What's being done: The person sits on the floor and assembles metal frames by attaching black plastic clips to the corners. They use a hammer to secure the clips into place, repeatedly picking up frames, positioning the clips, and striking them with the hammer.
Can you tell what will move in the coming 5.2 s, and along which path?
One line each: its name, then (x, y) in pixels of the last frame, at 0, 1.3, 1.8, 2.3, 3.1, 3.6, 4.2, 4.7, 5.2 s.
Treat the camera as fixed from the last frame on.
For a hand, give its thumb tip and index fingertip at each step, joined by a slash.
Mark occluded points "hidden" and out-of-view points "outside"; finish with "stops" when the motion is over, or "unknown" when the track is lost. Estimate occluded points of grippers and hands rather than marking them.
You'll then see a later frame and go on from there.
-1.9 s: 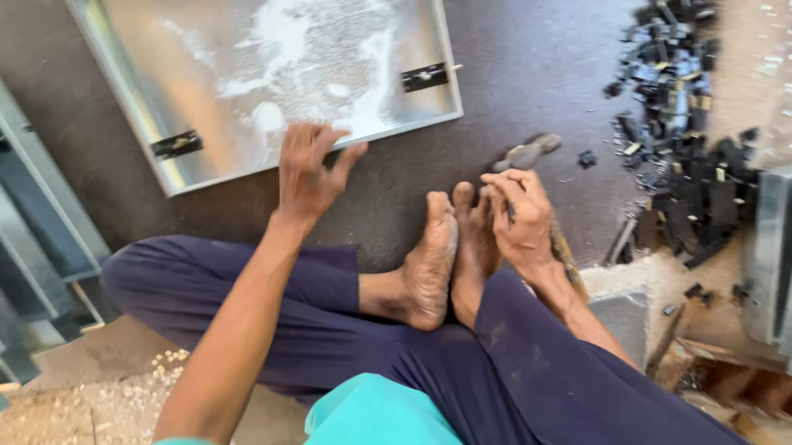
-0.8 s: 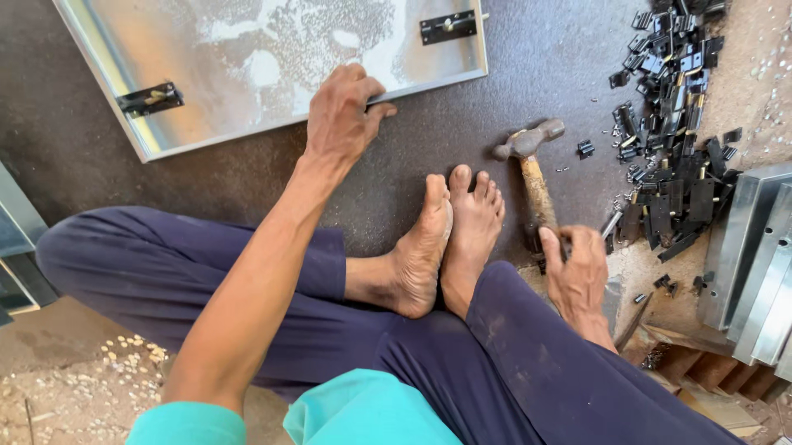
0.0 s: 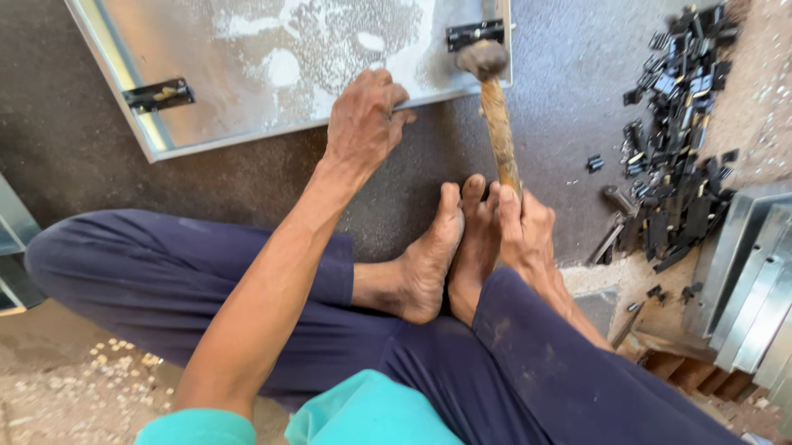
metal tray frame with white stains and two latches: (291, 32) (289, 16) (289, 15) outside (230, 28) hidden hidden hidden hidden
wooden-handled hammer: (497, 130) (609, 92) (744, 187) (573, 92) (535, 170) stops
left hand: (414, 119)/(403, 106) (450, 26)/(424, 11) (443, 26)/outside (464, 29)/(430, 6) (254, 147)/(270, 142) unknown
right hand: (508, 190)/(501, 198) (577, 184)/(554, 196) (630, 178)/(595, 179) (577, 159)/(584, 178) (434, 188)/(422, 166) unknown

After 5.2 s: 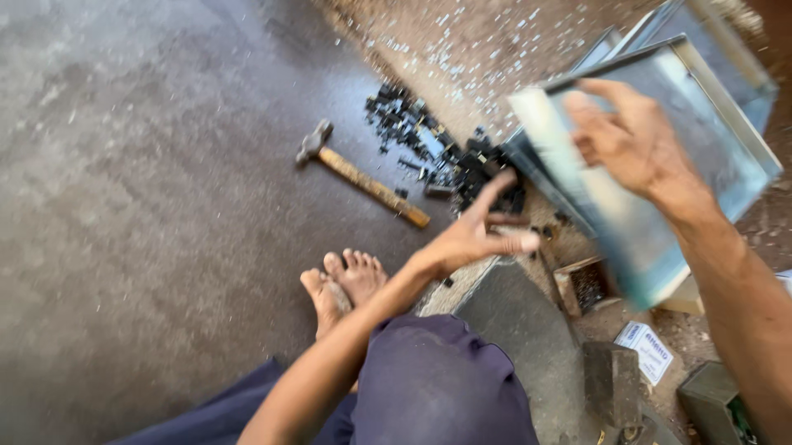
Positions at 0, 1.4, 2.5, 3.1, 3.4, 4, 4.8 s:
shiny metal tray frame: (650, 167) (178, 255) (164, 268) stops
black latch clip with brass pin: hidden hidden (289, 224) (275, 248) (274, 261) (253, 193) (260, 184)
small dark metal block: hidden hidden (422, 215) (413, 194) hidden hidden (291, 194)
left hand: (522, 239)/(501, 176) (281, 281)/(268, 277) (297, 232)/(285, 216) (272, 265)/(256, 247) (271, 276)/(267, 271) (246, 204)/(242, 200) (258, 198)/(245, 188)
right hand: (569, 112)/(574, 93) (479, 228)/(491, 224) (421, 218)/(417, 208) (400, 196)/(401, 187) (391, 189)/(392, 189) (293, 168)/(285, 165) (276, 193)/(284, 188)

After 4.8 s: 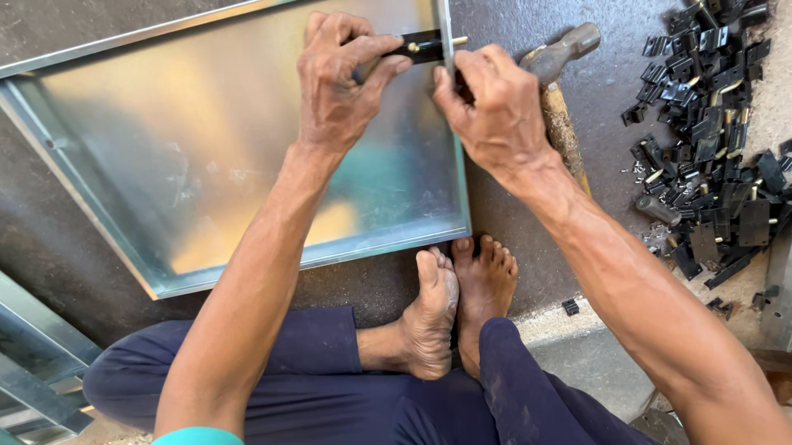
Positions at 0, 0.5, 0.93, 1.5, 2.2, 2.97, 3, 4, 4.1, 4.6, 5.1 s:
wooden-handled hammer: (559, 124) (559, 124) (582, 107) (513, 87) outside (757, 123) (726, 122) (541, 71) (585, 56) (780, 148) outside
shiny metal tray frame: (247, 142) (270, 141) (254, 133) stops
black latch clip with brass pin: (424, 47) (444, 32) (437, 48) (434, 37) (438, 21) stops
thin steel punch: (635, 276) (635, 276) (635, 276) (635, 276) (574, 194) (432, 2) outside outside outside (509, 0) (626, 155)
left hand: (406, 59)/(393, 35) (420, 36)/(403, 31) (422, 59)/(404, 34) (425, 36)/(405, 39) (598, 237)/(616, 222) (468, 45)/(462, 46) (445, 14)/(433, 13) outside outside (477, 26)/(483, 12) (659, 213)/(679, 198)
right hand: (439, 71)/(454, 64) (553, 167)/(604, 135) (585, 196)/(583, 187) (521, 158)/(522, 177) (763, 219)/(709, 229) (704, 224)/(667, 234) (687, 221)/(651, 233) (568, 150)/(571, 192) (600, 150)/(588, 184) (728, 233)/(685, 258) (784, 274)/(721, 289)

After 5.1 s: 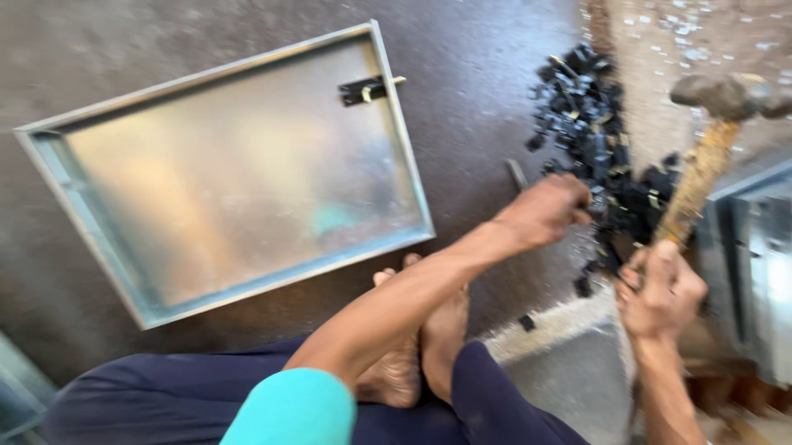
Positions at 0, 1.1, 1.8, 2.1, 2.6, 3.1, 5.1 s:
wooden-handled hammer: (699, 179) (414, 92) (524, 81) (526, 110) (539, 142) (539, 142) (426, 153)
shiny metal tray frame: (235, 173) (235, 173) (235, 173) (235, 173) (243, 190) (187, 202) (264, 196)
left hand: (579, 215)/(589, 200) (358, 57)/(359, 38) (376, 100)/(357, 67) (348, 80)/(333, 72) (336, 283)/(319, 278) (253, 171)/(213, 189) (359, 76)/(341, 64)
right hand: (670, 243)/(636, 267) (464, 159)/(472, 184) (545, 130)/(574, 151) (543, 183)/(548, 175) (519, 230)/(521, 225) (373, 129)/(376, 107) (463, 217)/(471, 229)

